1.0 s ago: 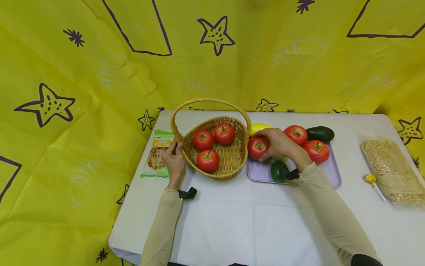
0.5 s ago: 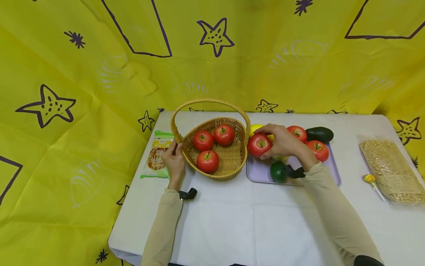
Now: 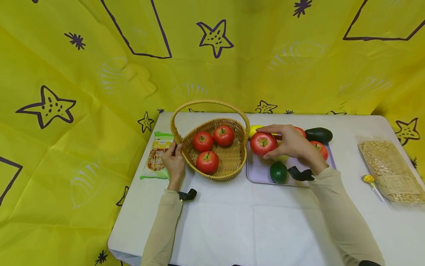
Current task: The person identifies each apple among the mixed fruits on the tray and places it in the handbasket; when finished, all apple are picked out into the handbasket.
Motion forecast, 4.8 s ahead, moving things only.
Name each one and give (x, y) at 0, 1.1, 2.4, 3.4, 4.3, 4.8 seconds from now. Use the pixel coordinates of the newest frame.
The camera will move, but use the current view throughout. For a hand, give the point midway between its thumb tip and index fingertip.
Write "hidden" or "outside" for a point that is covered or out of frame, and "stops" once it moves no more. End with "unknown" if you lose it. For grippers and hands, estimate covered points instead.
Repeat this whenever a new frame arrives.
red apple: (263, 144) (247, 154) (224, 157) (226, 159) stops
right hand: (264, 144) (252, 155) (227, 156) (227, 159) stops

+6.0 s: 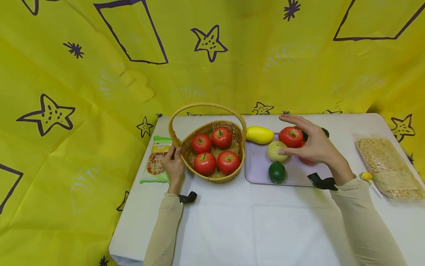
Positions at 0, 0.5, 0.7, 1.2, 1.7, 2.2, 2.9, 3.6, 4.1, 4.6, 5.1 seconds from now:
red apple: (307, 160) (307, 160) (307, 160) (310, 151) (310, 155) (310, 156) (287, 152) (256, 152) (240, 153) (220, 154) (202, 152)
right hand: (284, 136) (309, 140) (313, 145) (314, 151) (313, 153) (314, 154) (292, 151) (260, 150) (243, 151) (224, 151) (205, 151)

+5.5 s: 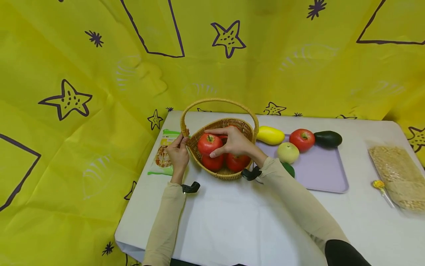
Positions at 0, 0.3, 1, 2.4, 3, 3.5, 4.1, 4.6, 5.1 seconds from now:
red apple: (210, 145) (206, 141) (200, 143) stops
right hand: (210, 144) (206, 141) (200, 142) (199, 143) (204, 140) (233, 142) (294, 129) (314, 128) (310, 134)

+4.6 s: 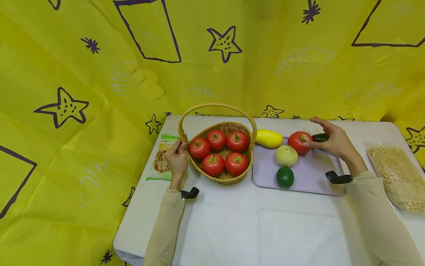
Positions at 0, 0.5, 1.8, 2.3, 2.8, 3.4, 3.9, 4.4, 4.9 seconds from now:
red apple: (300, 143) (300, 142) (301, 134) (292, 135) (271, 146) (250, 155) (230, 153) (221, 147) (222, 146)
right hand: (312, 131) (308, 137) (308, 134) (301, 136) (282, 145) (259, 154) (238, 153) (226, 147) (225, 145)

